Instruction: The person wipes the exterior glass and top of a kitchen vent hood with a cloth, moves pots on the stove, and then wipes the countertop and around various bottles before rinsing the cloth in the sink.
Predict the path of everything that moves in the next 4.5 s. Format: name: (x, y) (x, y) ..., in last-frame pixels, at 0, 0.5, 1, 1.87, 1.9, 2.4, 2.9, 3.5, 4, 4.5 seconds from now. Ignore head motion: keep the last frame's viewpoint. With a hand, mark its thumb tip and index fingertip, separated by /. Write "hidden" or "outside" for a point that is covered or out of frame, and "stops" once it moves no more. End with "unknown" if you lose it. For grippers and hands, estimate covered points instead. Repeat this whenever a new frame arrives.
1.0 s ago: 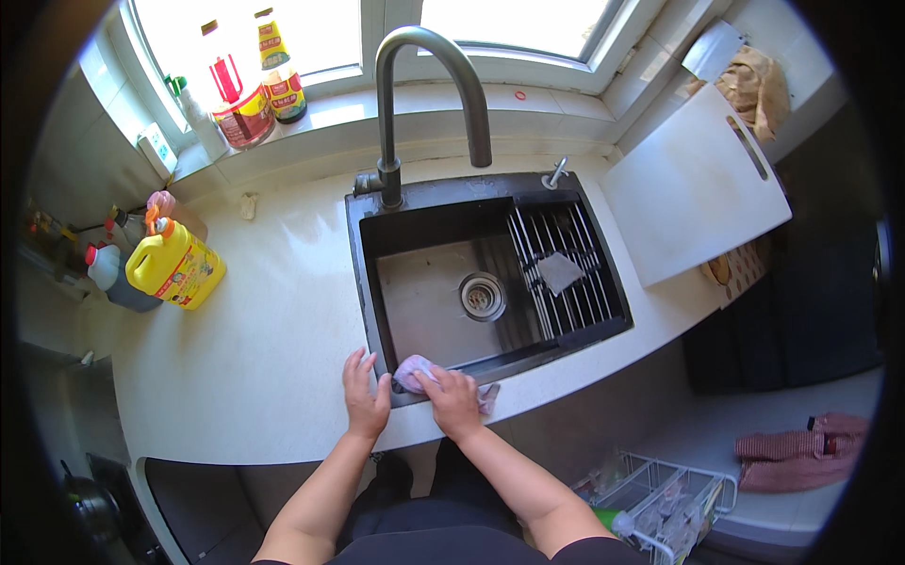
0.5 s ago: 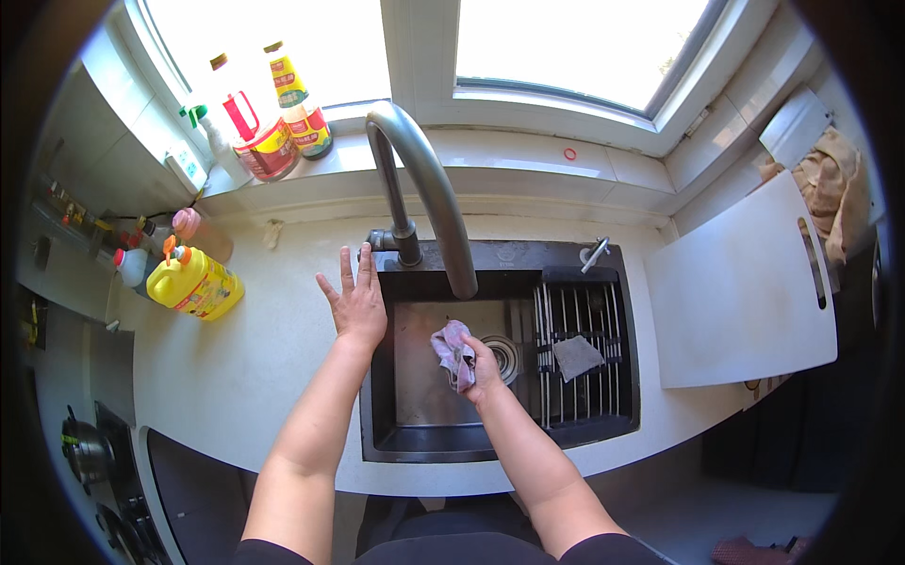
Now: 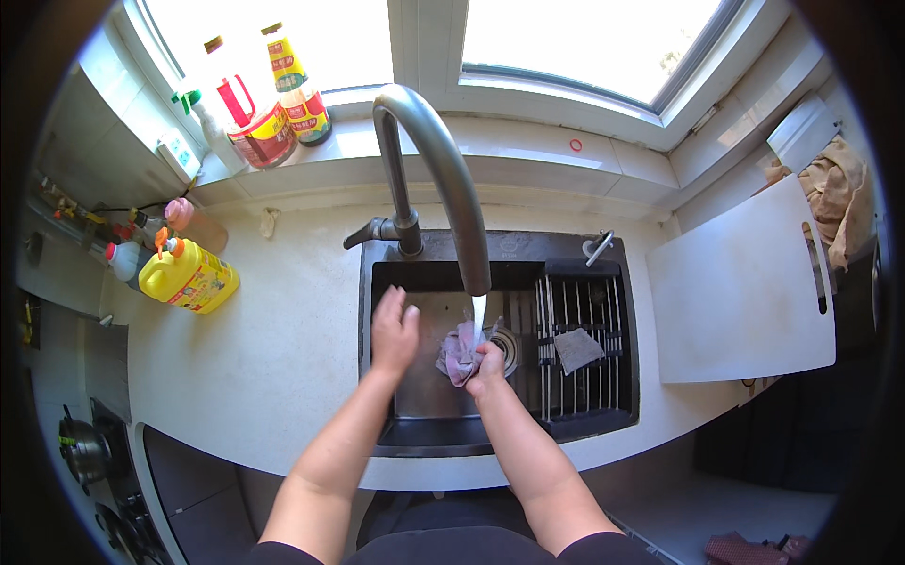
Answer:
left hand: (413, 310)/(402, 291) (457, 353)/(459, 354) (462, 350)/(456, 345) (457, 318)/(476, 331) (457, 321)/(474, 332) (452, 343)/(468, 345) (445, 337)/(458, 345) (457, 343)/(460, 352) (441, 347)/(439, 340) (434, 343)/(446, 338)
right hand: (476, 343)/(460, 337) (472, 363)/(472, 359) (457, 363)/(454, 346) (469, 360)/(459, 351) (468, 364)/(458, 356) (477, 333)/(464, 333) (468, 336)/(464, 346) (468, 343)/(467, 354) (466, 353)/(481, 339) (466, 358)/(478, 330)

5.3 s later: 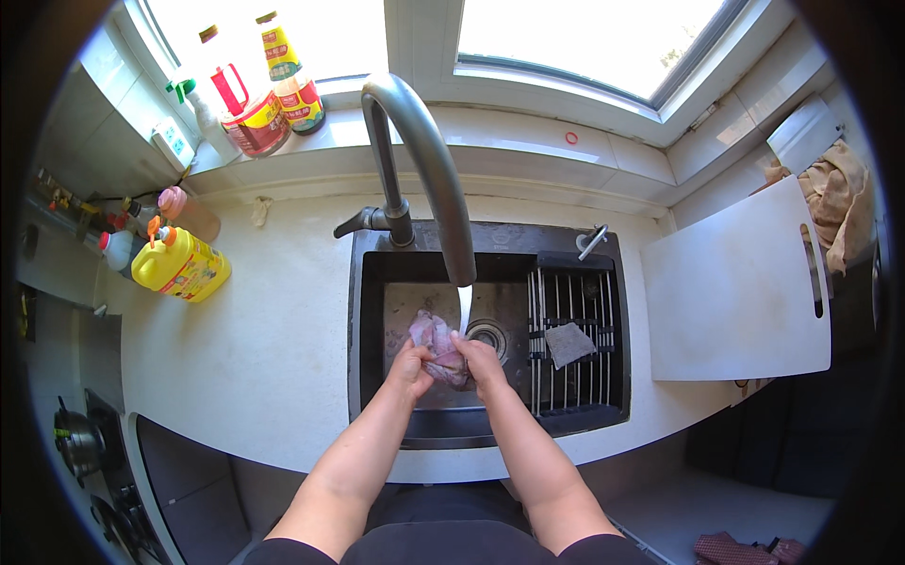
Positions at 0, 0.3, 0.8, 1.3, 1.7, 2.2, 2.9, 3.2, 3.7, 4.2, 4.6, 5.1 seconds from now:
pink and lilac cleaning cloth: (440, 350) (440, 349) (461, 340) (457, 360) (450, 339) (445, 357) (445, 377) (446, 368) (452, 379) (452, 371) (453, 369) (420, 352)
left hand: (433, 355)/(431, 331) (429, 357)/(430, 330) (444, 324)/(452, 340) (441, 319)/(460, 329) (398, 273)/(367, 268) (389, 283)/(389, 290) (461, 401)/(459, 387) (453, 397)/(450, 387) (466, 405)/(464, 396) (465, 398)/(458, 397) (466, 395)/(461, 387) (400, 345)/(409, 343)
right hand: (450, 340)/(450, 349) (456, 344)/(455, 348) (477, 330)/(465, 333) (485, 325)/(457, 329) (471, 318)/(469, 320) (454, 334)/(460, 324) (432, 337)/(426, 336) (436, 337)/(434, 335) (438, 344)/(428, 345) (442, 327)/(448, 361) (445, 339)/(444, 349) (468, 363)/(458, 352)

